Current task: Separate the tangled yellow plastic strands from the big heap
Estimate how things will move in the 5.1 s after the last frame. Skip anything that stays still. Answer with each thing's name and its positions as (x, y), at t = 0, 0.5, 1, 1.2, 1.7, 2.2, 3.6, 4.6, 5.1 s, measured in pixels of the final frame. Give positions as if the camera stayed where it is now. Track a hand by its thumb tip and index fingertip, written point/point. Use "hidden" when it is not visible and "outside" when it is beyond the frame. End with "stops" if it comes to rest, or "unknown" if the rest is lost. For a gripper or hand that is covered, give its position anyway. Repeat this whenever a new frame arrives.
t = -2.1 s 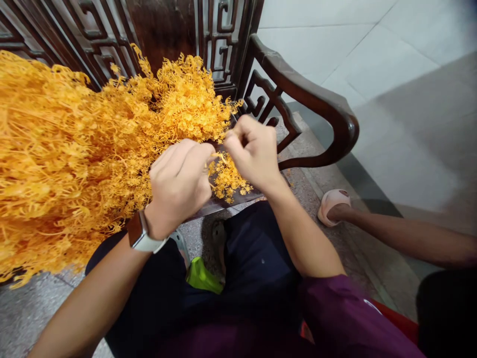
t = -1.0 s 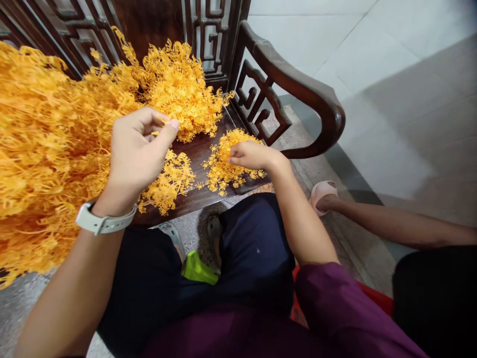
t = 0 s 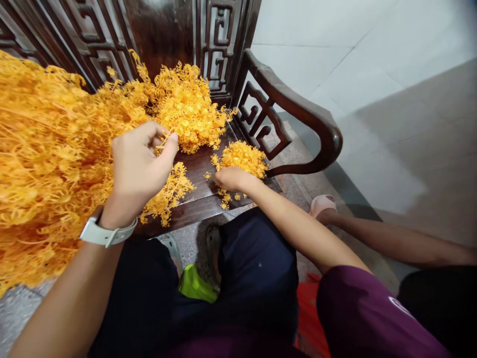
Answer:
branched yellow plastic sprig: (168, 189) (184, 191) (185, 192) (190, 186) (194, 184) (197, 179) (188, 194) (203, 183) (209, 181)
left hand: (175, 138)/(171, 148) (201, 144)/(197, 149) (206, 140)/(205, 160) (207, 141)/(198, 161) (217, 155)/(209, 158) (216, 157)/(208, 173) (208, 146)/(207, 161) (213, 148)/(207, 156) (211, 153)/(204, 150)
right hand: (221, 184)/(220, 186) (208, 165)/(209, 173) (203, 168)/(211, 166) (209, 158)/(214, 158) (215, 152)/(218, 155) (214, 160)/(215, 157) (247, 149)/(251, 152) (213, 157)/(220, 167) (211, 154)/(219, 166)

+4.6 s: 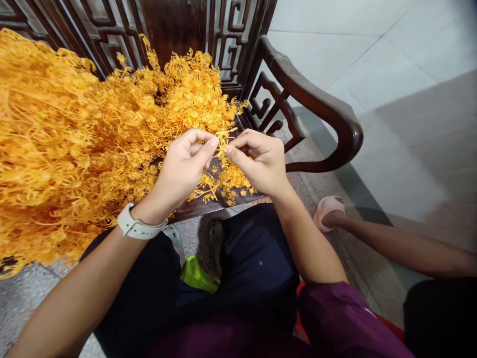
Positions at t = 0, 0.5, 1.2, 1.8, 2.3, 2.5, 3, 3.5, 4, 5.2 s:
branched yellow plastic sprig: (211, 174) (218, 173) (196, 184) (193, 170) (201, 169) (204, 156) (183, 189) (193, 181) (201, 183) (221, 153)
small yellow plastic floret: hidden hidden hidden hidden hidden (217, 143) (241, 171) (259, 140) hidden hidden
left hand: (223, 139)/(217, 147) (221, 143)/(214, 140) (190, 131)/(208, 124) (218, 141)/(209, 114) (215, 139)/(216, 138) (209, 137)/(208, 131) (209, 147)/(195, 133) (203, 132)/(199, 127) (210, 123)/(198, 118) (234, 159)/(224, 164)
right hand: (223, 147)/(230, 159) (221, 145)/(228, 158) (255, 146)/(263, 154) (219, 149)/(220, 138) (232, 130)/(225, 141) (210, 146)/(216, 142) (232, 162)/(236, 164) (257, 143)/(253, 142) (265, 126)/(258, 129) (242, 128)/(243, 127)

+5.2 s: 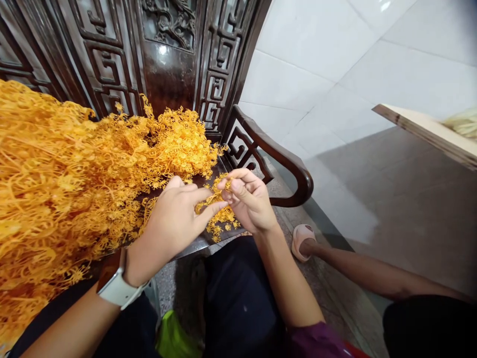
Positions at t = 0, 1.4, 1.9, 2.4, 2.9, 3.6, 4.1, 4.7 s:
branched yellow plastic sprig: (212, 197) (202, 217) (199, 202) (219, 212) (205, 221) (208, 222) (209, 215) (200, 213)
left hand: (224, 203)/(213, 205) (210, 208)/(201, 216) (204, 193)/(203, 188) (231, 209)/(224, 197) (220, 198)/(220, 205) (225, 201)/(223, 205) (220, 195)/(218, 201) (217, 196)/(212, 187)
right hand: (231, 181)/(230, 177) (240, 181)/(239, 180) (258, 182)/(255, 172) (236, 185)/(235, 181) (222, 188)/(226, 182) (228, 192)/(233, 189) (231, 184)/(234, 183) (241, 186)/(240, 181)

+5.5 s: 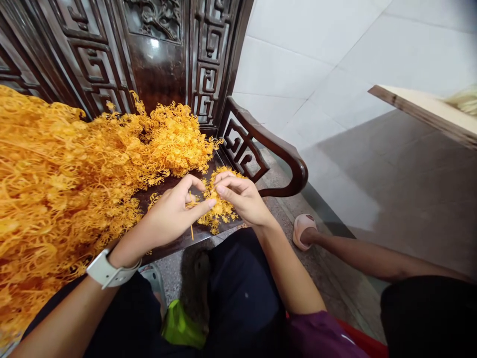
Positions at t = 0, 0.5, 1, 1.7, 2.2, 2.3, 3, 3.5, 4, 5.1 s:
branched yellow plastic sprig: (192, 207) (201, 214) (188, 210) (196, 207) (198, 205) (198, 205) (204, 245) (179, 213) (182, 213) (200, 197)
left hand: (213, 202)/(206, 195) (217, 212)/(214, 222) (203, 188)/(199, 197) (209, 190)/(205, 195) (212, 194)/(209, 200) (211, 194)/(209, 200) (225, 243)/(215, 250) (195, 181)/(196, 186) (200, 187)/(203, 183) (212, 192)/(210, 191)
right hand: (214, 191)/(215, 196) (214, 194)/(217, 208) (239, 170)/(240, 175) (218, 192)/(215, 191) (212, 190)/(213, 188) (212, 192)/(214, 189) (241, 227)/(240, 228) (242, 175)/(243, 170) (239, 170)/(237, 172) (211, 191)/(213, 186)

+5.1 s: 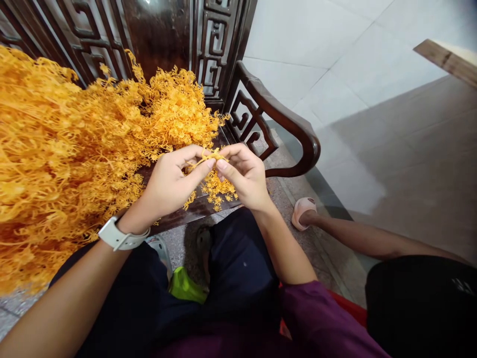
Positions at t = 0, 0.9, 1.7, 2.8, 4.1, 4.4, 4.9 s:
branched yellow plastic sprig: (205, 169) (203, 198) (199, 203) (203, 195) (210, 190) (211, 203) (197, 184)
left hand: (218, 164)/(215, 164) (228, 181)/(223, 189) (224, 191)/(220, 196) (218, 158)/(224, 168) (227, 169)/(219, 186) (238, 170)/(234, 185) (211, 162)/(213, 141)
right hand: (217, 162)/(219, 158) (231, 179)/(228, 180) (228, 190)/(230, 185) (254, 151)/(256, 147) (232, 174)/(235, 178) (241, 178)/(244, 180) (243, 149)/(238, 155)

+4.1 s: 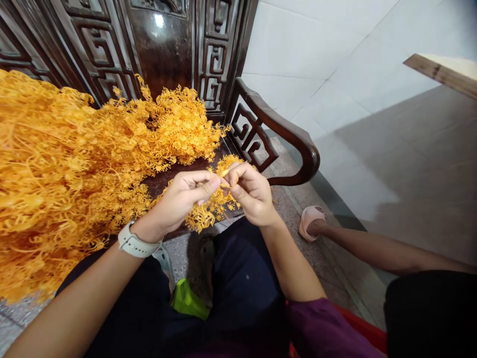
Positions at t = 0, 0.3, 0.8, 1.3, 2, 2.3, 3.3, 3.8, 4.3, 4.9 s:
branched yellow plastic sprig: (209, 204) (209, 217) (197, 198) (200, 192) (210, 188) (180, 200) (182, 194) (180, 195) (191, 195) (191, 189)
small yellow plastic floret: hidden hidden hidden hidden (228, 186) (257, 169) hidden hidden hidden hidden
left hand: (225, 183)/(218, 200) (234, 185)/(231, 199) (209, 178)/(211, 158) (219, 178)/(215, 161) (222, 186)/(215, 188) (201, 166)/(196, 172) (175, 150)/(170, 154) (175, 150)/(170, 155) (180, 151)/(188, 150) (187, 164)/(193, 157)
right hand: (229, 188)/(233, 192) (237, 193)/(241, 194) (239, 165)/(236, 169) (219, 179)/(220, 176) (224, 179)/(231, 181) (253, 164)/(256, 165) (255, 183)/(256, 187) (245, 200)/(253, 204) (206, 204)/(206, 188) (222, 173)/(222, 174)

